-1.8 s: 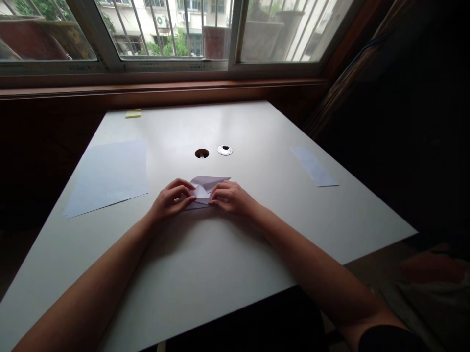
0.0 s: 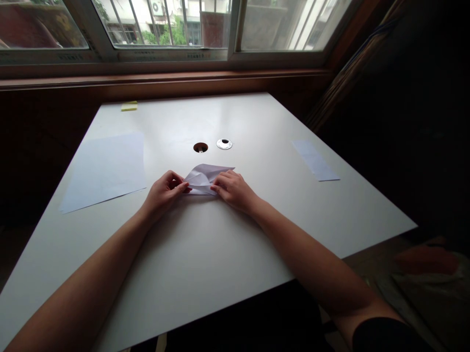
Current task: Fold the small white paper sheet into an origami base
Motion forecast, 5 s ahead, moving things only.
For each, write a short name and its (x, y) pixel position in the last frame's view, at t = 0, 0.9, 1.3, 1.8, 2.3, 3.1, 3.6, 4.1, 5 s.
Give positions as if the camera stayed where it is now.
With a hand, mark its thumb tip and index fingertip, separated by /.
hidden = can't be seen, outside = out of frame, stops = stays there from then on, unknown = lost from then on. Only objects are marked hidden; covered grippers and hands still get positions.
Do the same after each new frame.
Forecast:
left hand: (190, 185)/(182, 185) (187, 189)/(192, 187) (199, 198)/(203, 195) (198, 199)/(202, 198) (196, 196)/(200, 195) (189, 189)/(189, 187) (192, 190)/(192, 188) (196, 194)/(199, 192) (200, 200)/(203, 200)
right hand: (212, 188)/(216, 190) (215, 184)/(217, 186) (210, 186)/(213, 188) (207, 185)/(210, 186) (208, 185)/(205, 184) (209, 189)/(205, 176) (210, 188)/(208, 171) (211, 189)/(207, 180) (211, 205)/(210, 200)

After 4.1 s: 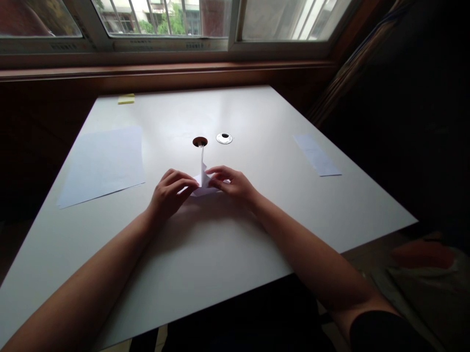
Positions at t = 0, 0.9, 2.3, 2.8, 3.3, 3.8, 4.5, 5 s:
left hand: (196, 188)/(198, 187) (200, 195)/(202, 195) (199, 194)/(202, 192) (197, 193)/(199, 192) (200, 197)/(202, 195) (201, 197)/(202, 194) (200, 196)/(204, 180) (199, 192)/(189, 160)
right hand: (211, 184)/(207, 175) (211, 200)/(210, 195) (212, 196)/(208, 196) (209, 199)/(208, 197) (212, 193)/(208, 193) (216, 184)/(210, 181) (219, 180)/(215, 177) (207, 192)/(209, 187)

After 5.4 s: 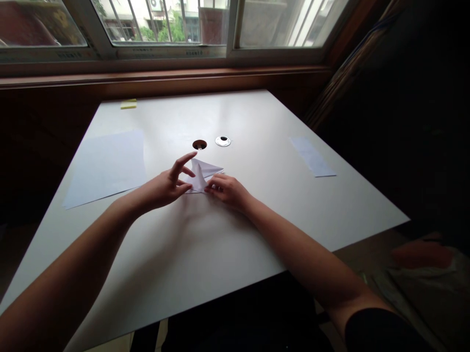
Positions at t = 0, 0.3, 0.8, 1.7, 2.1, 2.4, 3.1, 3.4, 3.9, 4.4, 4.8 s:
left hand: (192, 188)/(193, 154) (197, 186)/(205, 166) (194, 181)/(189, 181) (191, 177)/(188, 179) (198, 188)/(191, 185) (196, 181)/(186, 182) (198, 183)/(195, 180) (207, 187)/(205, 184) (202, 186)/(203, 191) (201, 186)/(202, 190) (207, 189)/(203, 191)
right hand: (208, 190)/(208, 191) (206, 190)/(208, 192) (208, 193)/(211, 192) (207, 186)/(211, 189) (206, 189)/(211, 190) (208, 187)/(209, 183) (215, 181)/(214, 175) (216, 179)/(217, 173) (215, 179)/(217, 174) (213, 180)/(215, 175) (211, 184)/(212, 177)

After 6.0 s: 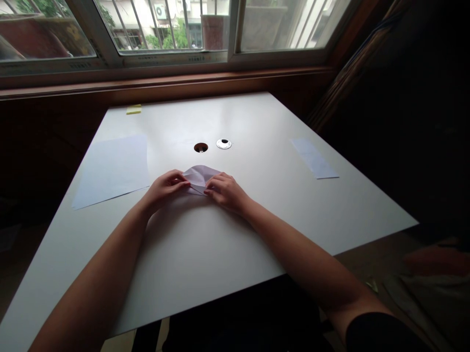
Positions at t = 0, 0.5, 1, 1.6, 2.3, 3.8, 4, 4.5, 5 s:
folded white origami paper: (199, 180) (199, 181) (199, 180) (198, 181) (198, 180) (202, 173) stops
left hand: (190, 184)/(185, 185) (190, 182)/(184, 184) (187, 180)/(183, 182) (185, 176)/(183, 177) (186, 176)/(187, 176) (196, 183)/(198, 172) (197, 181)/(198, 168) (201, 183)/(191, 159) (200, 184)/(181, 154)
right hand: (206, 192)/(207, 191) (207, 189)/(211, 191) (210, 190)/(214, 190) (214, 187)/(206, 180) (213, 185)/(208, 186) (218, 183)/(214, 181) stops

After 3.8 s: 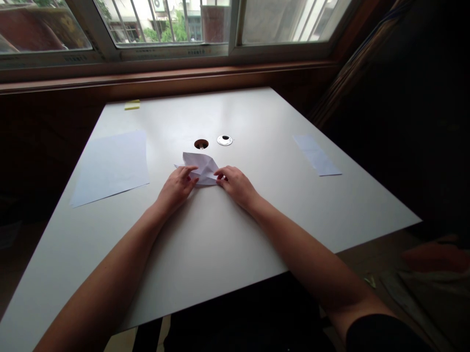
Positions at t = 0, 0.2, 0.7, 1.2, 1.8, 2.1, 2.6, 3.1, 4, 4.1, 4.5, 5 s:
folded white origami paper: (203, 170) (205, 170) (204, 169) (205, 168) (213, 176) (217, 187) (216, 187) (217, 185) (217, 186) (218, 185) stops
left hand: (197, 180)/(199, 169) (197, 178)/(199, 165) (202, 181)/(192, 155) (201, 181)/(182, 150) (203, 183)/(202, 171) (205, 190)/(210, 174) (205, 185)/(198, 172) (209, 189)/(202, 187) (209, 190)/(202, 186) (209, 190)/(203, 185) (207, 190)/(208, 175) (208, 190)/(217, 173)
right hand: (219, 181)/(215, 178) (220, 181)/(215, 179) (222, 182)/(215, 179) (221, 183)/(215, 179) (225, 175)/(225, 167) (218, 172)/(209, 148) (224, 173)/(217, 164) (224, 177)/(227, 176) (214, 176)/(211, 168) (216, 176)/(213, 167) (222, 174)/(222, 172) (230, 173)/(227, 176)

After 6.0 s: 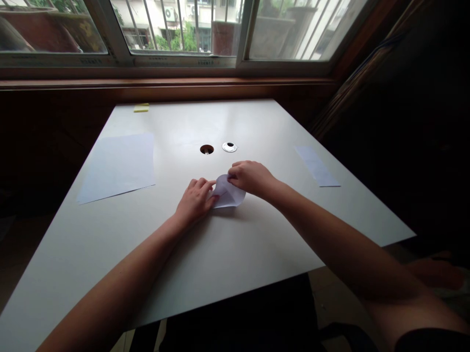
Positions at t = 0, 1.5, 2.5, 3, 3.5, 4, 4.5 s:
folded white origami paper: (227, 194) (229, 199) (224, 197) (222, 181) (222, 180) (221, 181) (220, 186)
left hand: (215, 196)/(217, 185) (216, 202)/(223, 187) (217, 194)/(218, 186) (211, 186)/(212, 177) (211, 186)/(212, 179) (214, 191)/(217, 186) (216, 191)/(216, 190)
right hand: (232, 179)/(234, 182) (239, 187)/(233, 188) (231, 193)/(230, 181) (230, 193)/(230, 182) (226, 193)/(227, 181) (224, 188)/(226, 183) (224, 188)/(226, 185)

